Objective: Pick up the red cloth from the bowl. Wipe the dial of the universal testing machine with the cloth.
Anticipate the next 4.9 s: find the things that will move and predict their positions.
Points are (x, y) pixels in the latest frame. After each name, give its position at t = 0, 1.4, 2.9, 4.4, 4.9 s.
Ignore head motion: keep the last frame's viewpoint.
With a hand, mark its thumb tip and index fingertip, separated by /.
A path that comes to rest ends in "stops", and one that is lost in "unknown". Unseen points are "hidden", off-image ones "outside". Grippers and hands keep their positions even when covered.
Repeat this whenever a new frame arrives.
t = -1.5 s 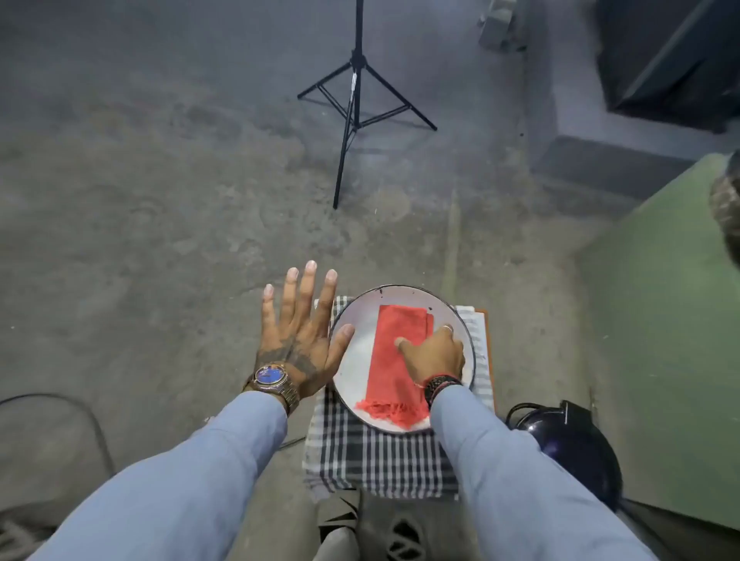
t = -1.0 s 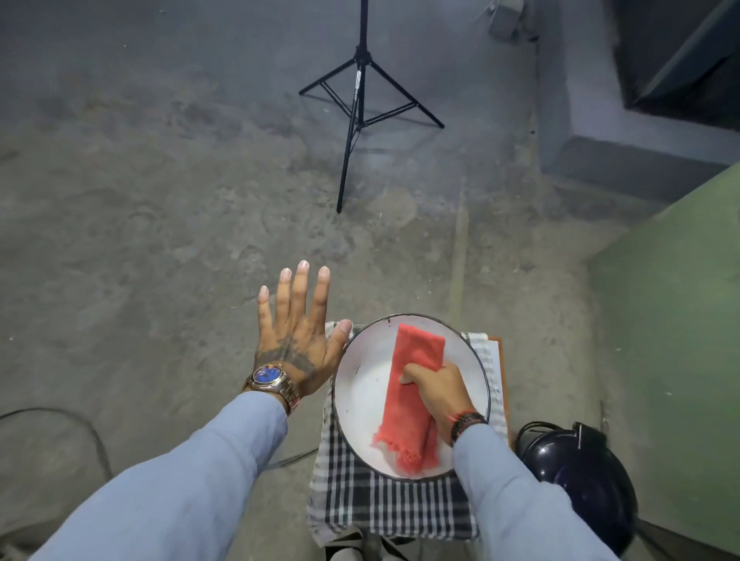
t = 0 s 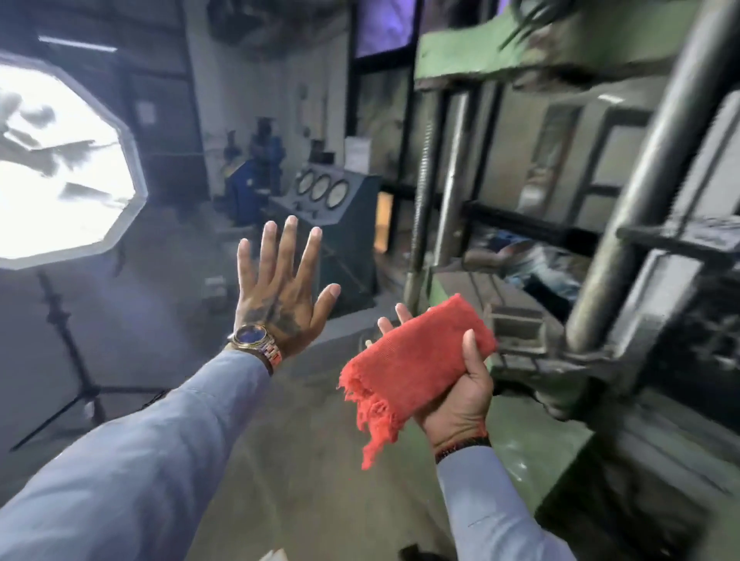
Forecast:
red fringed cloth: (414, 367) hidden outside hidden outside
left hand: (338, 284)/(316, 229) outside outside outside outside

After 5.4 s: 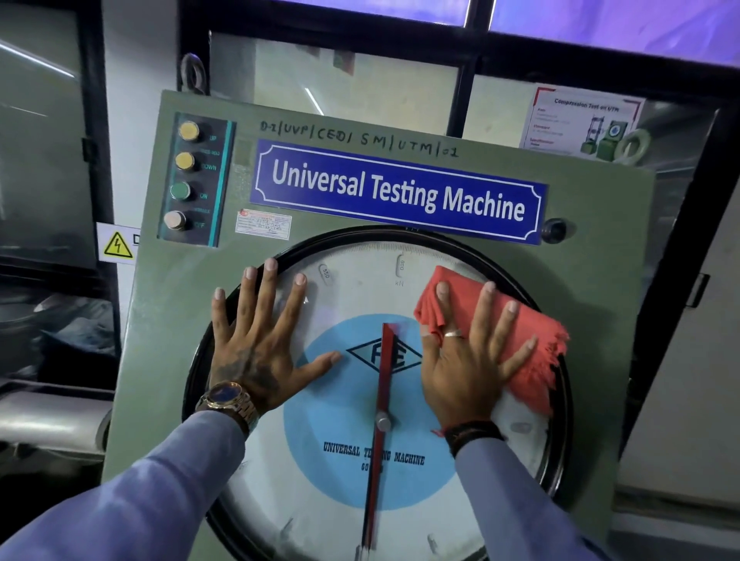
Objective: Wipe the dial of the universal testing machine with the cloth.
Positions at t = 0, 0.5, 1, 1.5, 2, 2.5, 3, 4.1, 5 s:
red fringed cloth: (493, 329) (435, 302) (372, 286) (433, 306) (435, 304) (451, 248) (406, 247) (300, 262) (538, 319)
left hand: (337, 353)/(296, 277) (331, 358)/(295, 281) (316, 366)/(271, 287) (302, 378)/(250, 297) (304, 381)/(252, 300) (304, 377)/(250, 298) (301, 379)/(242, 303) (296, 398)/(213, 331) (374, 333)/(334, 246)
right hand: (424, 328)/(445, 284) (377, 297)/(382, 267) (308, 307)/(317, 264) (376, 313)/(405, 268) (368, 296)/(392, 257) (407, 238)/(428, 205) (347, 245)/(354, 212) (252, 286)/(246, 261) (504, 296)/(522, 278)

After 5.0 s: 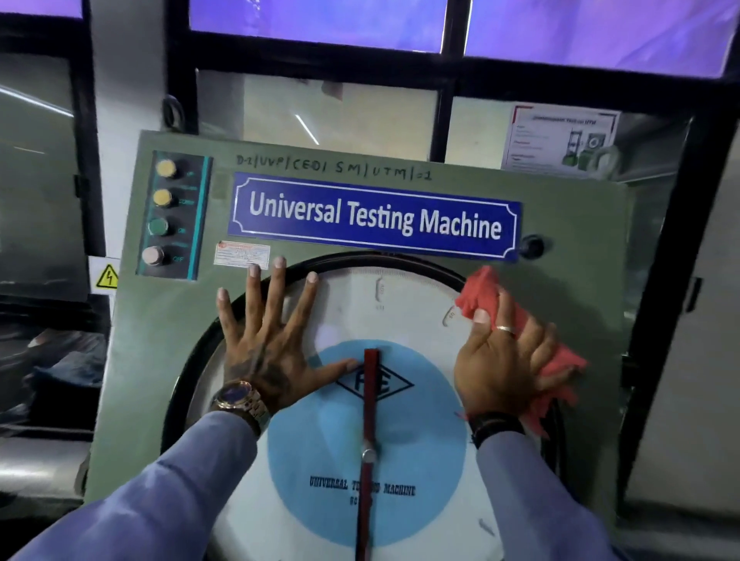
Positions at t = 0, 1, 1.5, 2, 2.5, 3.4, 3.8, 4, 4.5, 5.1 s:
red fringed cloth: (520, 338) (537, 369) (539, 378) (417, 284) (373, 285) (425, 378) (374, 402) (340, 404) (343, 414) (330, 403)
left hand: (355, 361)/(311, 274) (380, 355)/(337, 271) (376, 361)/(339, 292) (262, 364)/(230, 305) (245, 355)/(224, 305) (246, 333)/(237, 296) (242, 337)/(226, 295) (233, 351)/(218, 303) (197, 360)/(210, 321) (191, 363)/(210, 321)
right hand: (484, 316)/(503, 297) (510, 354)/(538, 325) (509, 365)/(545, 332) (353, 294)/(370, 246) (319, 279)/(334, 259) (381, 287)/(380, 279) (379, 298)/(378, 277) (337, 286)/(338, 278) (346, 323)/(335, 281) (337, 306)/(330, 277)

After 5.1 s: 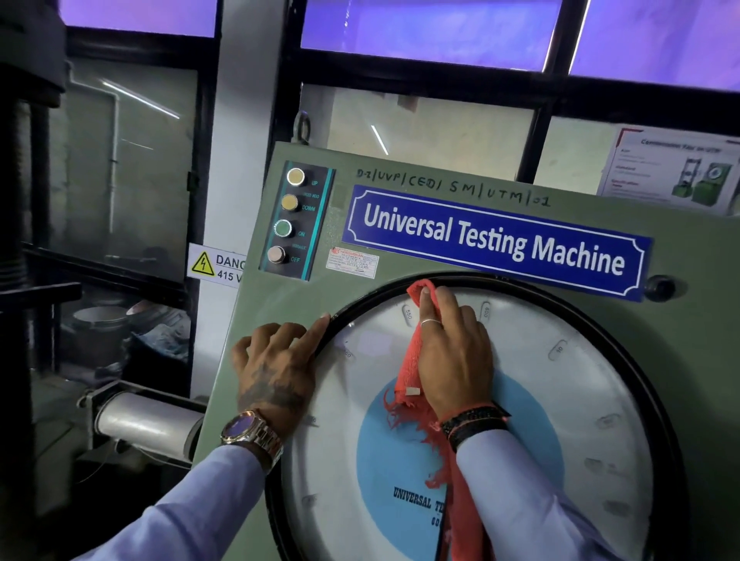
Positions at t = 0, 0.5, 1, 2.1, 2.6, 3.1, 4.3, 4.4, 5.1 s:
red fringed cloth: (430, 419) (422, 419) (402, 442) outside outside outside outside outside outside
left hand: (302, 358)/(321, 321) (304, 354)/(320, 320) (295, 358)/(316, 329) (267, 432)/(282, 366) (265, 450)/(278, 379) (283, 495)/(307, 407) outside/(434, 482) outside/(436, 484) outside/(435, 482)
right hand: (444, 323)/(439, 293) (420, 301)/(424, 292) (384, 303)/(382, 306) (291, 466)/(285, 443) (294, 535)/(289, 493) outside/(290, 528) outside outside outside

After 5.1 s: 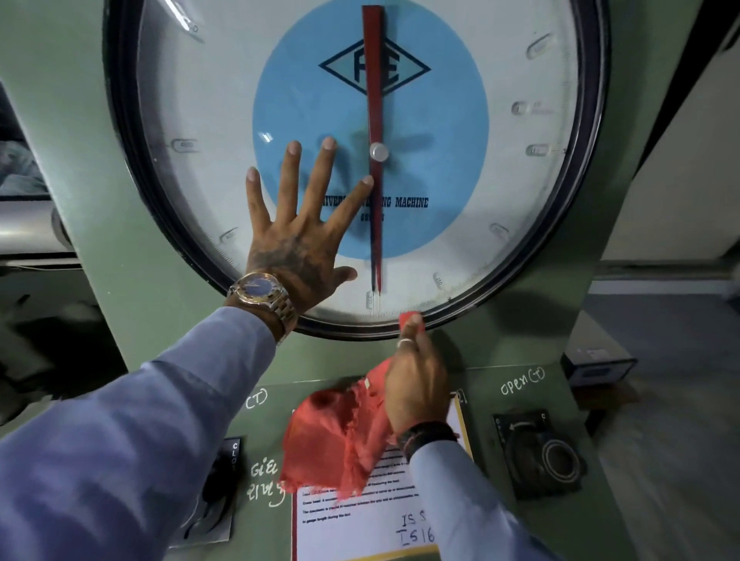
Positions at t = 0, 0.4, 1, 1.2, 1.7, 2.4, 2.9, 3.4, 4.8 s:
red fringed cloth: (347, 428) (370, 414) (430, 406) (460, 381) (524, 336) (539, 249) (571, 217) (553, 171) (465, 136)
left hand: (344, 277)/(354, 172) (405, 267)/(416, 146) (414, 254)/(420, 139) (425, 241)/(441, 94) (440, 207)/(451, 55) (445, 143)/outside (438, 135)/outside (394, 99)/outside (323, 104)/outside
right hand: (410, 327)/(405, 318) (424, 347)/(427, 334) (492, 281)/(480, 275) (517, 255)/(495, 260) (558, 184)/(530, 203) (583, 57)/(558, 75) (591, 35)/(566, 59) outside outside

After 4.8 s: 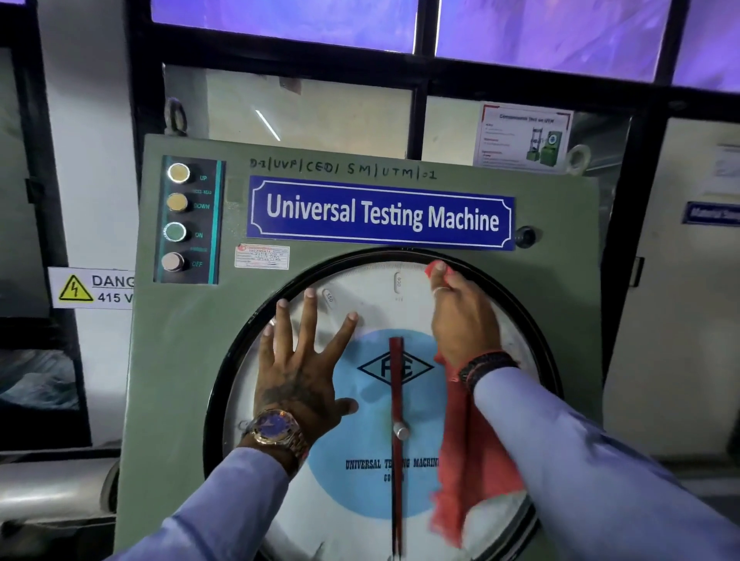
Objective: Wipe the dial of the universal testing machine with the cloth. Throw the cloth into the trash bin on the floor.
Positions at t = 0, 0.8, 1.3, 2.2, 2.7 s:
red fringed cloth: (468, 434) (419, 412) outside hidden hidden
left hand: (361, 400)/(352, 306) (353, 389)/(343, 305) outside unknown
right hand: (434, 268)/(422, 269) (398, 313)/(414, 240) (44, 454)/(49, 476) unknown

